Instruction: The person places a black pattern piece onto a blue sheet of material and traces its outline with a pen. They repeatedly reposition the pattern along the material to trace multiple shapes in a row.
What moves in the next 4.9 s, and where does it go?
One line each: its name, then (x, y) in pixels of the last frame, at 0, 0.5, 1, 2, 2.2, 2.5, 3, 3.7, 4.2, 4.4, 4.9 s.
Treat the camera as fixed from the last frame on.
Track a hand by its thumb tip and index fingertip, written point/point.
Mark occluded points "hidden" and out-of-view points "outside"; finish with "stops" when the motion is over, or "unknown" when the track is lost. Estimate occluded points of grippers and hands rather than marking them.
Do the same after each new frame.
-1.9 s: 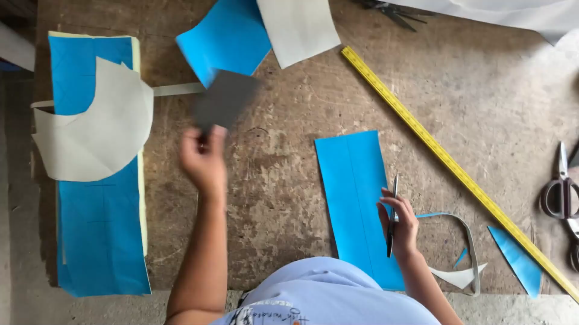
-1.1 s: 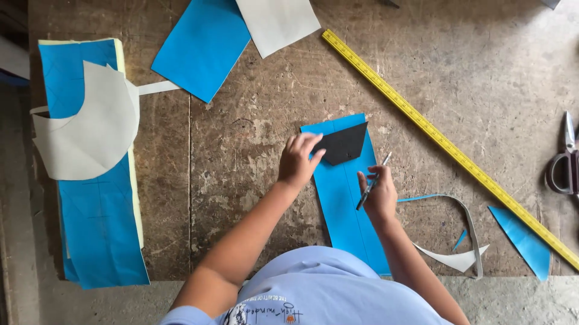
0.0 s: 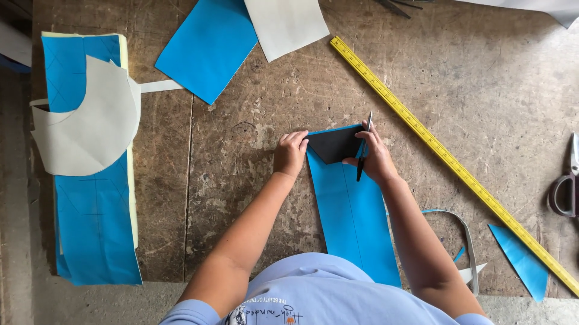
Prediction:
black and silver pen: (365, 147) (366, 144) (366, 144) (369, 147) (369, 153) (368, 152) (333, 161) (345, 178) (351, 175) (376, 166) (386, 134)
left hand: (306, 140)/(308, 131) (307, 140)/(305, 130) (308, 138)/(306, 129) (316, 145)/(319, 141) (316, 143)/(319, 141) (325, 134)/(319, 135) (320, 137)/(323, 131) (329, 124)/(324, 128) (335, 134)/(334, 139) (333, 135)/(333, 137) (333, 127)/(331, 133)
right hand: (342, 162)/(357, 135) (344, 160)/(357, 133) (343, 160)/(357, 132) (349, 159)/(360, 134) (350, 158)/(361, 140) (349, 156)/(361, 139) (321, 156)/(316, 147) (334, 173)/(332, 170) (340, 169)/(338, 166) (364, 164)/(361, 161) (377, 130)/(375, 129)

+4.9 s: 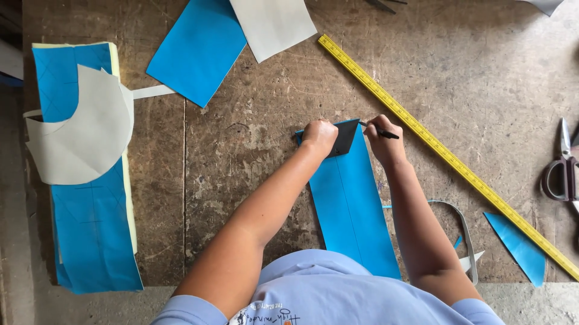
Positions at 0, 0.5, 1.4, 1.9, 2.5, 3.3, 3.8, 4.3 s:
black trapezoid pattern piece: (343, 138) (343, 138) (345, 148) (330, 160) (336, 144) stops
black and silver pen: (378, 130) (390, 177) (368, 159) (368, 163) (377, 151) stops
left hand: (326, 126)/(325, 132) (336, 178)/(327, 170) (337, 211)/(340, 213) (308, 183)/(304, 163) (313, 165)/(315, 153) (307, 166)/(310, 163) stops
right hand: (369, 126)/(367, 126) (378, 157)/(376, 159) (342, 172)/(365, 156) (353, 169)/(360, 160) (359, 153)/(371, 148) stops

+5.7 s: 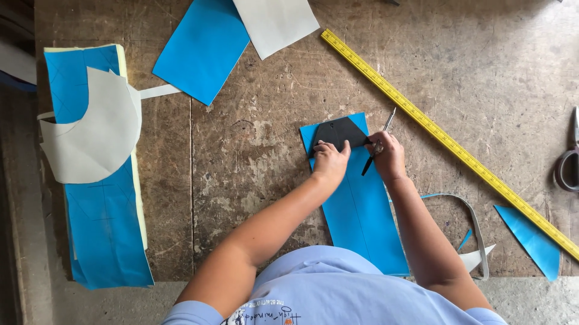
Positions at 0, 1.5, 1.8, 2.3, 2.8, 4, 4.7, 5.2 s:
black trapezoid pattern piece: (338, 134) (338, 136) (338, 136) (327, 136) (411, 150) (318, 188) stops
black and silver pen: (379, 142) (370, 101) (383, 133) (345, 129) (438, 169) (347, 203) (345, 199) (345, 198)
blue rectangular sheet with center line: (353, 193) (353, 193) (353, 193) (351, 199) (345, 203) (317, 223) stops
left hand: (338, 153)/(345, 142) (340, 161)/(346, 146) (338, 161)/(345, 146) (364, 264)/(382, 240) (368, 259)/(372, 229) (294, 212)/(297, 198) (297, 203)/(290, 182) (297, 202)/(289, 182)
right hand: (364, 144)/(371, 138) (354, 105)/(358, 108) (367, 132)/(373, 134) (341, 158)/(339, 132) (400, 171)/(431, 166) (324, 216)/(339, 205) (325, 215)/(338, 199) (325, 215)/(338, 199)

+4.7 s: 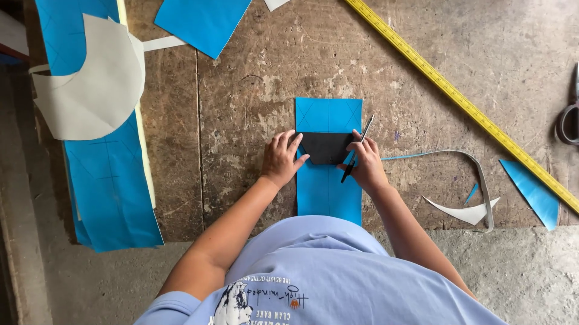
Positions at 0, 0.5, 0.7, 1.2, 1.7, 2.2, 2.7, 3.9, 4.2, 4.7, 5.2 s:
black trapezoid pattern piece: (326, 148) (326, 147) (326, 147) (326, 148) (326, 147) (327, 146) (327, 146) (336, 142) stops
black and silver pen: (357, 149) (358, 149) (358, 149) (358, 147) (358, 149) (361, 149) (360, 148) (363, 151) (361, 173) (319, 159) (329, 175)
left hand: (309, 156)/(301, 135) (309, 155)/(301, 134) (309, 155)/(301, 134) (309, 155)/(301, 135) (309, 155)/(301, 134) (309, 154)/(302, 135) (309, 154)/(302, 136) (323, 141)/(317, 142) (318, 129)/(335, 136) (312, 142)/(331, 135) (329, 143)/(326, 134)
right hand: (337, 167)/(350, 149) (337, 167)/(350, 149) (337, 167)/(350, 149) (338, 167)/(351, 149) (338, 166)/(351, 148) (338, 165)/(352, 147) (337, 163)/(353, 146) (340, 158)/(355, 147) (348, 165)/(346, 155) (307, 149)/(302, 148) (321, 167)/(315, 166)

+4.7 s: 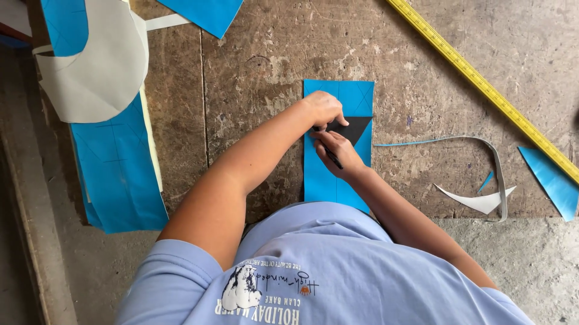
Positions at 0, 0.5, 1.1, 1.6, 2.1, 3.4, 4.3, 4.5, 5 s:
black trapezoid pattern piece: (349, 129) (349, 129) (349, 129) (349, 129) (344, 134) (334, 159) (335, 143) stops
black and silver pen: (329, 152) (340, 167) (376, 164) (394, 137) (382, 178) (371, 167) (373, 150) stops
left hand: (321, 132)/(342, 125) (339, 134)/(336, 124) (343, 130)/(334, 123) (339, 129)/(335, 121) (346, 128)/(334, 120) (306, 170)/(313, 158) (307, 156)/(311, 150) stops
right hand: (317, 142)/(312, 140) (331, 160)/(325, 158) (369, 156)/(360, 156) (388, 129)/(378, 126) (373, 162)/(365, 158) (356, 178)/(359, 169) (358, 159)/(362, 152) stops

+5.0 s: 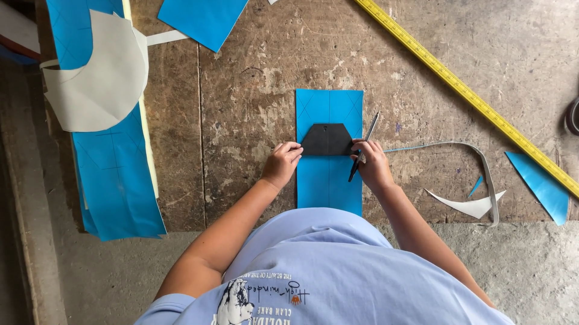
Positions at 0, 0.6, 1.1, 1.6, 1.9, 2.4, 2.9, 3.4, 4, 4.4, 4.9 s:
black trapezoid pattern piece: (327, 141) (327, 141) (327, 141) (326, 140) (328, 140) (327, 141) (327, 137) (311, 140) (311, 140) (311, 140) (316, 139)
black and silver pen: (364, 147) (364, 147) (364, 147) (364, 147) (364, 147) (363, 146) (364, 145) (373, 128) (367, 139) (310, 122) (344, 130)
left hand: (301, 156)/(304, 150) (301, 156)/(305, 150) (301, 155)/(305, 150) (301, 154)/(304, 149) (301, 154)/(304, 148) (303, 156)/(304, 149) (334, 170)/(338, 150) (337, 169)/(338, 149) (339, 167)/(339, 149) (340, 167)/(338, 154) (306, 106)/(309, 91)
right hand: (350, 156)/(353, 148) (350, 156)/(353, 149) (350, 156)/(354, 149) (350, 156)/(353, 150) (350, 155)/(354, 149) (350, 155)/(353, 149) (349, 155)/(352, 145) (362, 122)/(358, 124) (350, 138)/(352, 136) (299, 131)/(304, 133) (332, 156)/(335, 130)

